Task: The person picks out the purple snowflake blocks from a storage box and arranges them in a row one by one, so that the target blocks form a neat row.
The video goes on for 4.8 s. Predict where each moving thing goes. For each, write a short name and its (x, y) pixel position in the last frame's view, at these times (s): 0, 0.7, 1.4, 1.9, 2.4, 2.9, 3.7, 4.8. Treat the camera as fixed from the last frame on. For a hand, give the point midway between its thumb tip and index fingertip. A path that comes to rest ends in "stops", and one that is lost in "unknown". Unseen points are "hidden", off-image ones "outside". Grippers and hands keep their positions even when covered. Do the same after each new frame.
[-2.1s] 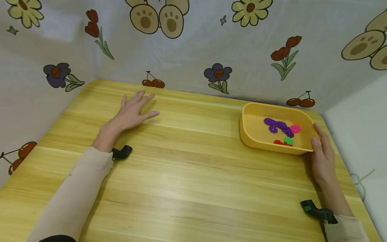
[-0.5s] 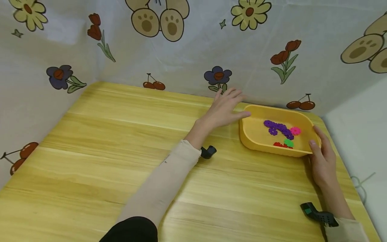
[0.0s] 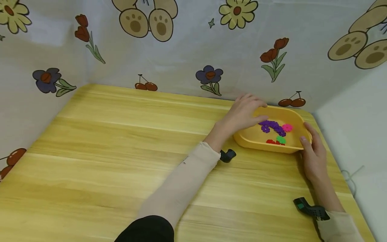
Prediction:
purple snowflake block: hidden hidden hidden hidden hidden (250, 108) hidden (221, 118)
left hand: (272, 112) (276, 126) (266, 129) (264, 130) (267, 126) (253, 110) (224, 116) (254, 109)

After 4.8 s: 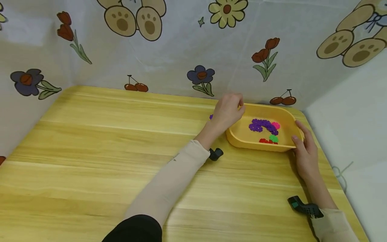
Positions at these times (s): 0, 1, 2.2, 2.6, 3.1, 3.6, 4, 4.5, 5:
left hand: (246, 107) (262, 128) (264, 118) (246, 110) (216, 111) (211, 113) (217, 106) (239, 105) (260, 116)

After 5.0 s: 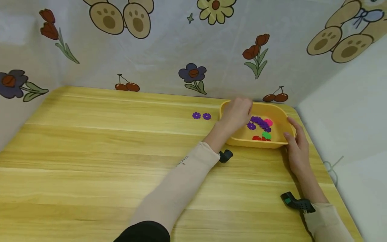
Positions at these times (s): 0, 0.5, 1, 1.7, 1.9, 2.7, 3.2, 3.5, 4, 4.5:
purple snowflake block: hidden hidden hidden hidden hidden (214, 100) (191, 107) (186, 114) stops
left hand: (252, 114) (250, 119) (249, 121) (251, 123) (254, 120) (216, 101) (191, 109) (187, 114) (188, 114) (195, 105)

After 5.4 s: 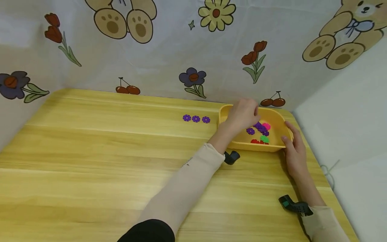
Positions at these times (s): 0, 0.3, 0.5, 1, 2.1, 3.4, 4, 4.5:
purple snowflake block: (250, 131) (250, 131) hidden hidden (246, 116) (182, 107) (179, 117) (178, 117)
left hand: (260, 117) (265, 122) (258, 128) (253, 130) (249, 117) (183, 109) (180, 116) (187, 107)

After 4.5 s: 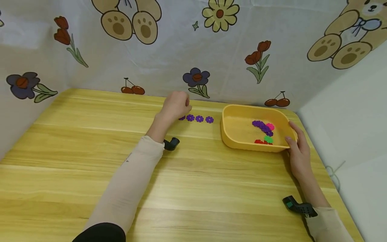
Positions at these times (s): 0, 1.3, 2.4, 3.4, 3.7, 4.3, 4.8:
purple snowflake block: (256, 124) (256, 124) hidden hidden hidden hidden (242, 111)
left hand: (191, 107) (250, 115) (267, 128) (262, 130) (262, 131) (265, 125) (246, 113)

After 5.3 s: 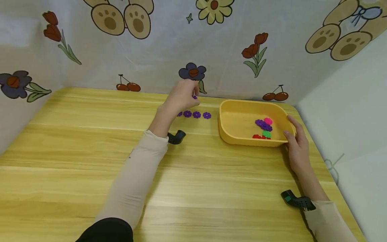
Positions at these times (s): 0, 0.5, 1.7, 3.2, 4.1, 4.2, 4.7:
purple snowflake block: (195, 97) (172, 103) (168, 113) stops
left hand: (199, 99) (176, 105) (172, 106) (236, 103) (263, 116) (263, 120) (266, 125)

